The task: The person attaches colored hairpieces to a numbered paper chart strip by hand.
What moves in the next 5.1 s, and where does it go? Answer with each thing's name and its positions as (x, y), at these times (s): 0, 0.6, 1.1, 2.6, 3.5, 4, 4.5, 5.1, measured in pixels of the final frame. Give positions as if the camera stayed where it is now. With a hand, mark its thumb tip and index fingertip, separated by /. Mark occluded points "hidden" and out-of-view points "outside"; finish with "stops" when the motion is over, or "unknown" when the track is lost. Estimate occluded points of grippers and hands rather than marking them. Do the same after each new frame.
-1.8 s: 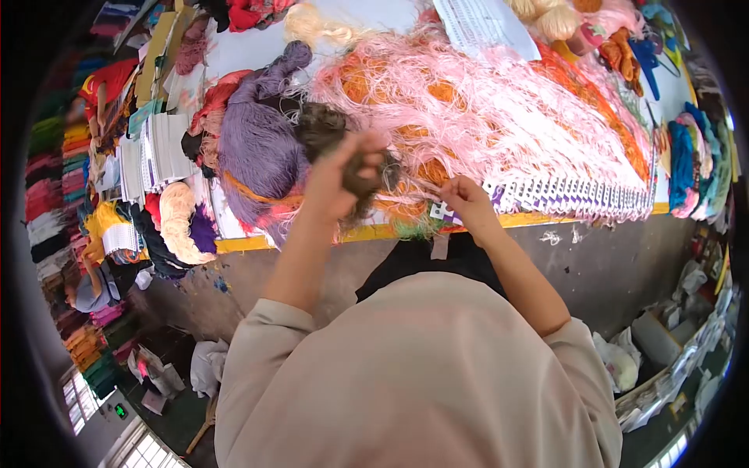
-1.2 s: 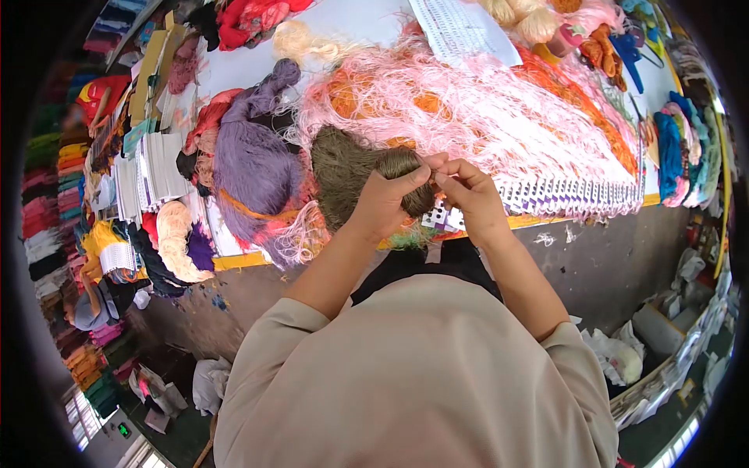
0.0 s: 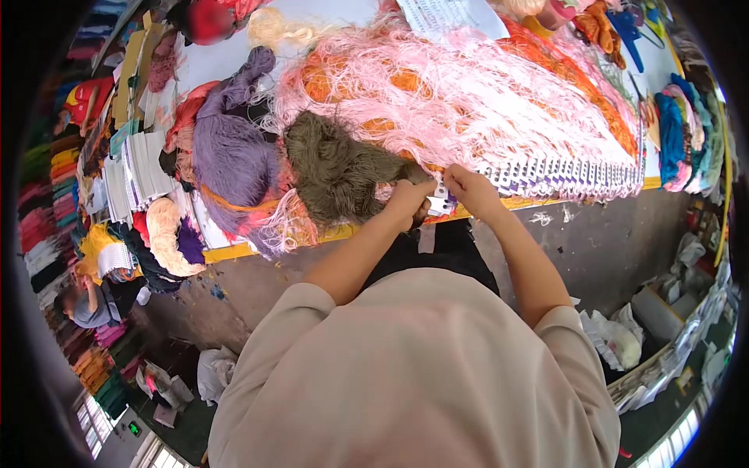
olive green thread skein: (342, 171) (343, 169) (346, 171) (341, 165) (337, 137) (363, 144) (352, 172) (386, 183)
numbered paper chart strip: (439, 199) (434, 195) (439, 196) (429, 198) (455, 188) stops
left hand: (438, 186)/(431, 198) (421, 179)/(422, 188) (429, 187)/(431, 194) (411, 187)/(399, 197) (353, 147)/(366, 150) (404, 131)/(426, 124) (441, 157)/(455, 142) (468, 149)/(476, 144)
right hand: (448, 180)/(451, 179) (447, 183)/(449, 182) (449, 185)/(449, 182) (440, 191)/(443, 184) (494, 168)/(487, 172) (484, 115)/(482, 114) (462, 159)/(457, 159) (547, 150)/(541, 152)

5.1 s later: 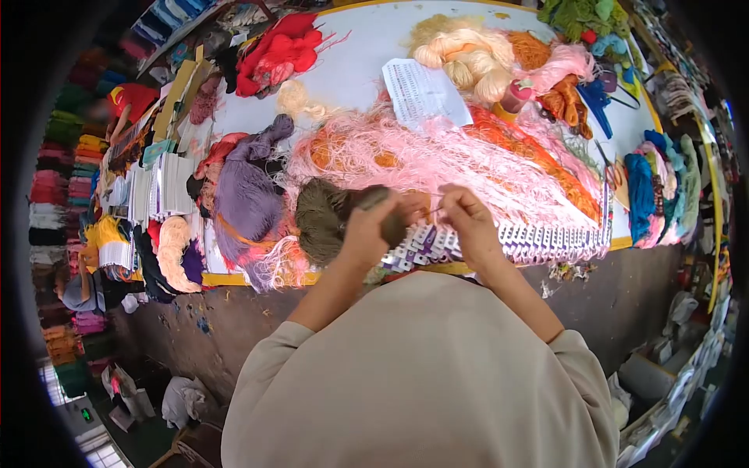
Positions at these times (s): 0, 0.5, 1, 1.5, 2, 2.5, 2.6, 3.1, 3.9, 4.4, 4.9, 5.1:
olive green thread skein: (339, 219) (323, 225) (327, 228) (336, 229) (338, 224) (337, 225) (337, 225) (338, 225) (338, 225) (337, 226) (343, 224) (345, 227)
left hand: (393, 201)/(402, 199) (298, 224)/(309, 220) (385, 230)/(390, 236) (411, 241)/(405, 247) (411, 235)/(408, 239) (410, 235)/(406, 241) (410, 236)/(406, 242) (412, 236)/(408, 240) (412, 238)/(409, 243) (398, 230)/(398, 236) (409, 231)/(415, 233) (419, 247)/(419, 248)
right hand: (451, 200)/(447, 203) (615, 177)/(613, 176) (423, 222)/(426, 222) (418, 231)/(421, 231) (416, 232)/(420, 230) (417, 236)/(417, 232) (417, 236)/(418, 233) (418, 235)/(419, 233) (418, 236)/(418, 231) (421, 235)/(422, 233) (423, 238)/(422, 236) (421, 242)/(422, 236)

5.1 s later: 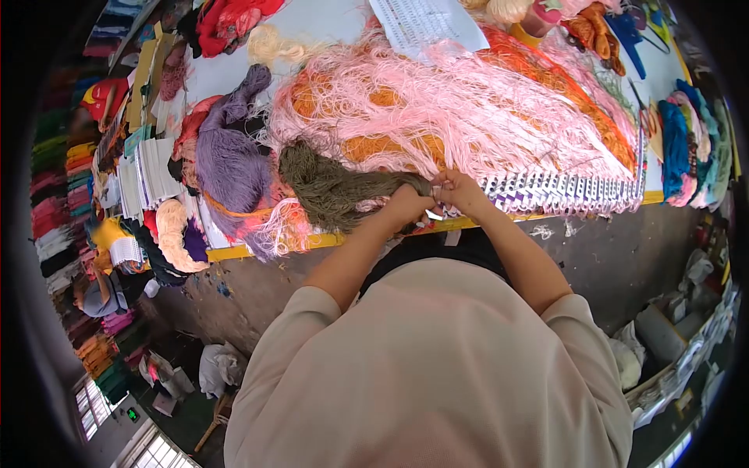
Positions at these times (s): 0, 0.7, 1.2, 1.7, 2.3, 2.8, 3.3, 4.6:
olive green thread skein: (342, 187) (259, 165) (318, 195) (322, 188) (376, 183) (345, 180) (315, 184) (352, 180)
numbered paper chart strip: (437, 211) (421, 207) (430, 208) (430, 208) (430, 208) (430, 208) (430, 208) (446, 208)
left hand: (434, 205)/(434, 204) (176, 151)/(188, 141) (394, 160)/(404, 138) (400, 162)/(418, 142) (459, 151)/(467, 140) (410, 146)/(417, 150) (375, 179)/(381, 180) (441, 194)/(445, 195)
right hand: (436, 196)/(436, 187) (432, 208)/(438, 195) (403, 180)/(403, 175) (438, 155)/(429, 157) (475, 169)/(469, 169) (540, 138)/(533, 135) (574, 162)/(570, 158) (443, 188)/(443, 184)

